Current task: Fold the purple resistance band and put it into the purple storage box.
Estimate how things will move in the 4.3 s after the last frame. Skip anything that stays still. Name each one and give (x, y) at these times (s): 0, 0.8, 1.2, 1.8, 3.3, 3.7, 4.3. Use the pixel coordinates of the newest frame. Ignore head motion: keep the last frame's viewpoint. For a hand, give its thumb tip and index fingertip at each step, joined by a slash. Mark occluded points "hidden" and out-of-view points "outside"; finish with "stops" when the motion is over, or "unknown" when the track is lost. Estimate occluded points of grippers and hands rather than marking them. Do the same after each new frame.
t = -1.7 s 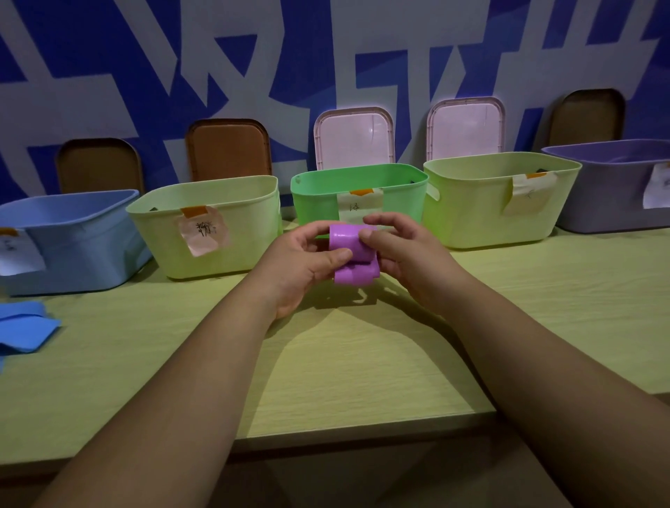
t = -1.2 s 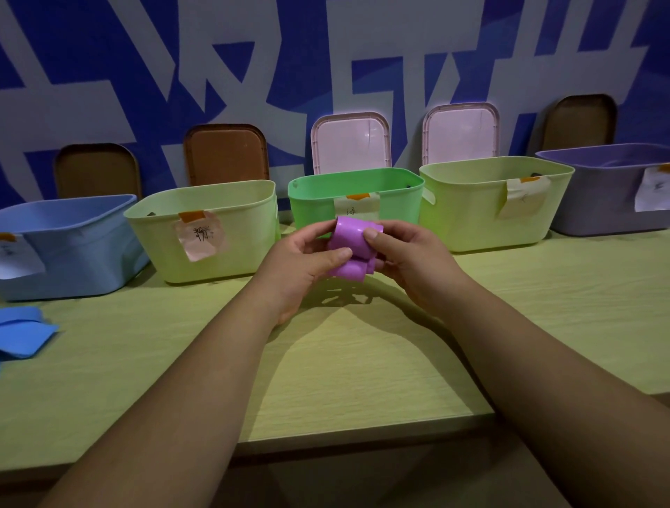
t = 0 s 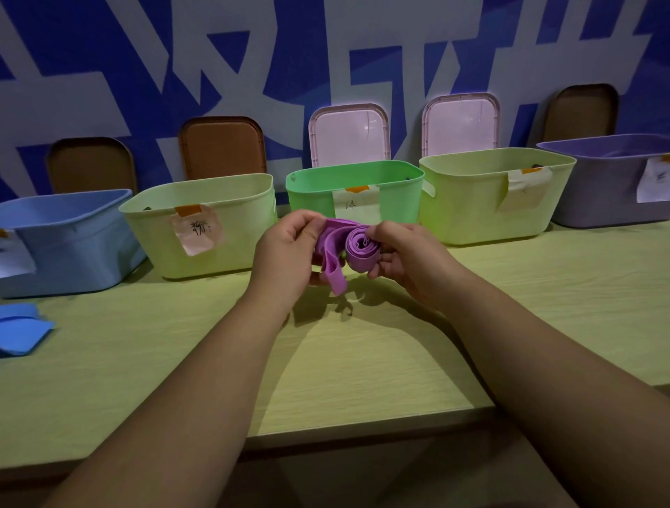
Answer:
purple resistance band: (343, 248) (367, 242) (356, 237) (373, 239) (427, 212) (627, 180) (664, 133)
left hand: (317, 218)/(333, 223) (340, 232)/(349, 224) (330, 229)/(337, 225) (398, 261)/(368, 239) (413, 233)/(401, 224) (598, 195)/(556, 187) (654, 140)/(630, 148)
right hand: (366, 235)/(358, 243) (382, 229)/(356, 236) (377, 224)/(356, 232) (381, 225)/(362, 237) (419, 240)/(437, 212) (600, 205)/(612, 175) outside/(661, 141)

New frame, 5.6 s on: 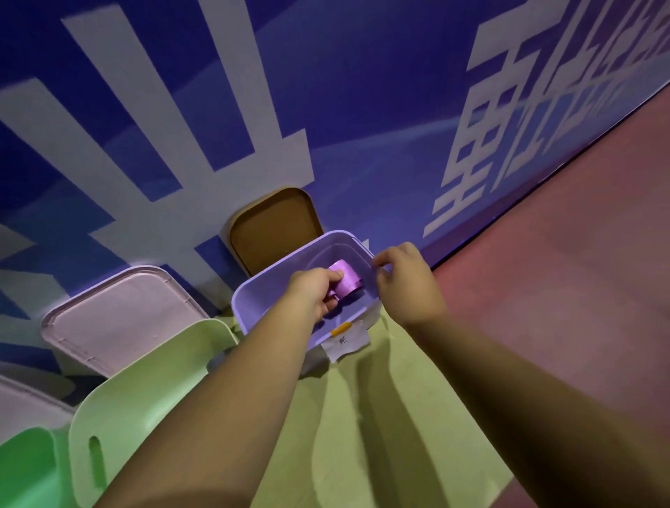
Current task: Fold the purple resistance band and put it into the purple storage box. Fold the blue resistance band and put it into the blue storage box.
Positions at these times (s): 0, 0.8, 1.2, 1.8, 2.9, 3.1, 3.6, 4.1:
purple resistance band: (344, 279) (343, 281) (333, 303) hidden hidden hidden hidden hidden
left hand: (340, 277)/(337, 280) (329, 278)/(322, 290) (212, 356)/(223, 348) outside outside outside outside outside
right hand: (387, 270)/(376, 267) (385, 273)/(377, 267) (247, 314)/(240, 308) outside outside outside outside outside

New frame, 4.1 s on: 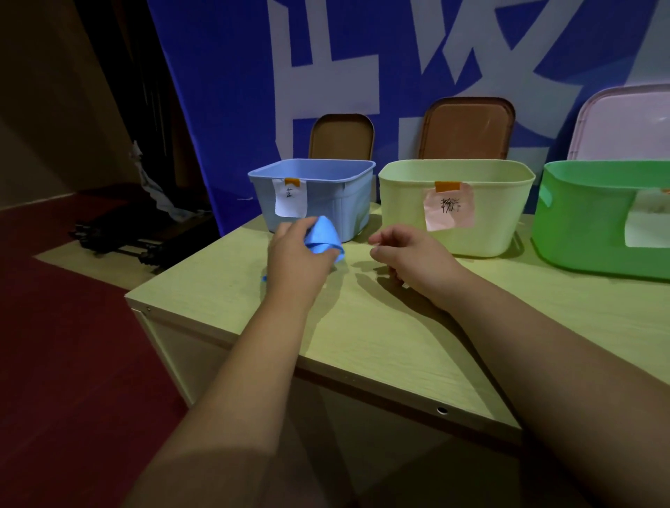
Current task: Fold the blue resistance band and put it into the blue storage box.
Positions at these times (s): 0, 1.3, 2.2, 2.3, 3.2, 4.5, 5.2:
blue resistance band: (323, 237) (403, 238) (393, 250) (393, 251) (398, 254) (397, 255) (389, 241)
left hand: (335, 251)/(318, 221) (389, 241)/(377, 213) (369, 208)/(370, 199) (370, 209)/(368, 202) (372, 220)/(375, 213) (372, 213)/(376, 212) (370, 181)/(374, 162)
right hand: (374, 247)/(369, 240) (407, 209)/(402, 219) (390, 215)/(384, 209) (389, 219)/(386, 208) (392, 215)/(388, 200) (391, 209)/(389, 215) (415, 188)/(412, 197)

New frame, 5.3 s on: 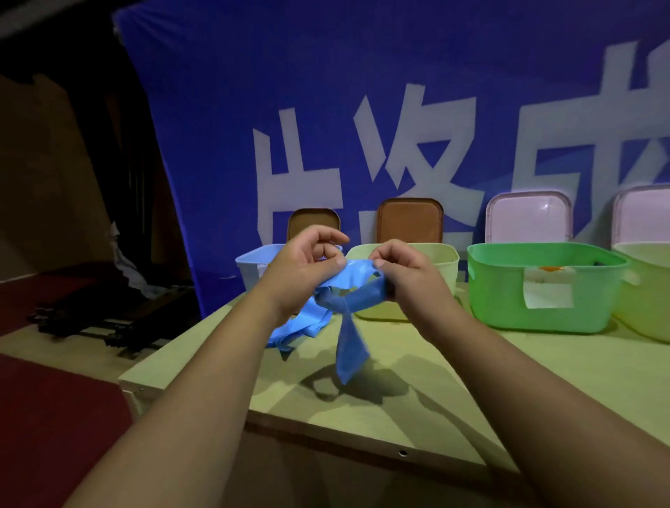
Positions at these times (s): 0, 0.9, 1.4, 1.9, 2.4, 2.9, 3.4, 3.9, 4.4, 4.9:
blue resistance band: (351, 302) (351, 358) (365, 434) (337, 415) (347, 411) (322, 324) (299, 342) (353, 345) stops
left hand: (341, 261)/(344, 245) (299, 250)/(290, 280) (318, 341)/(279, 361) (320, 267)/(325, 292) (322, 227)/(324, 233) (323, 169)/(330, 173) (294, 171)/(304, 176) (320, 241)/(326, 246) (343, 291)/(345, 296) (335, 292)/(337, 297)
right hand: (376, 266)/(372, 270) (387, 276)/(397, 294) (411, 340)/(425, 364) (368, 274)/(365, 288) (348, 264)/(354, 281) (336, 274)/(335, 253) (318, 327)/(318, 344) (350, 358)/(345, 360) (362, 328)/(373, 339) (348, 353)/(354, 331)

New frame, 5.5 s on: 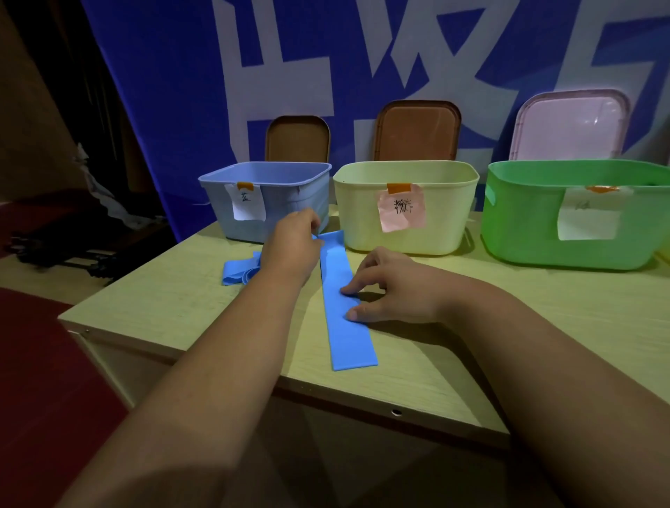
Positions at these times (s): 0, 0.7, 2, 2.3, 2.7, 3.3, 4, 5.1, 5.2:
blue resistance band: (342, 302) (355, 336) stops
blue resistance band: (285, 253) (285, 253) (288, 251) (286, 235) (281, 220) (347, 229) (353, 253) (356, 268) (359, 258)
left hand: (316, 237)/(315, 227) (360, 326)/(360, 322) (259, 249)/(261, 241) (265, 205)/(271, 200) (262, 195)/(272, 188) (339, 198)/(346, 182) (346, 215)/(351, 205) (325, 201)/(335, 201) (320, 192)/(328, 196)
right hand: (347, 313)/(343, 291) (367, 266)/(365, 272) (352, 260)/(349, 262) (339, 260)/(334, 229) (335, 257)/(331, 233) (363, 209)/(361, 228) (366, 231)/(354, 236) (391, 201)/(384, 215) (399, 194)/(392, 206)

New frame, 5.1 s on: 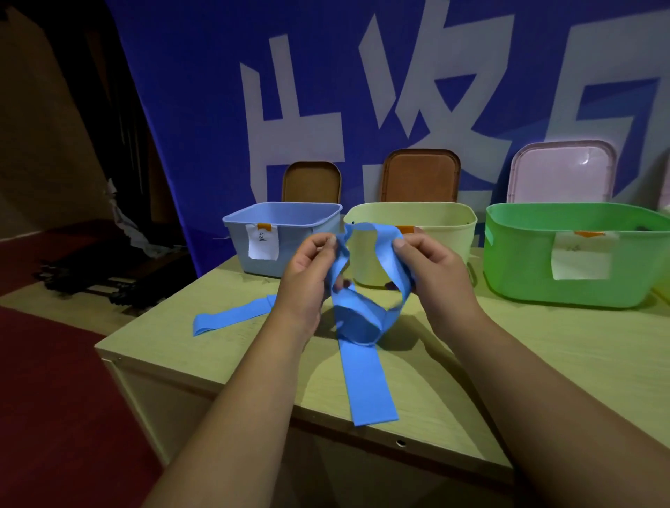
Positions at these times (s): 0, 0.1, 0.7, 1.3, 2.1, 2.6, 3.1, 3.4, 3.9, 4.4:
blue resistance band: (364, 304) (367, 295) (409, 333) (314, 228) (311, 269) (275, 232) (289, 273) (317, 310) (349, 315) (363, 331)
left hand: (336, 243)/(345, 244) (331, 236)/(339, 240) (299, 245)/(301, 247) (278, 193)/(284, 193) (289, 81)/(317, 75) (274, 37)/(304, 32) (249, 70)/(271, 65) (278, 146)/(296, 142) (321, 206)/(332, 205) (331, 232)/(342, 230)
right hand: (395, 244)/(388, 256) (401, 238)/(396, 249) (394, 208)/(392, 222) (361, 205)/(345, 222) (349, 256)/(343, 257) (283, 251)/(272, 238) (301, 347)/(291, 355) (325, 372)/(331, 381) (352, 348)/(356, 352) (350, 325)/(403, 358)

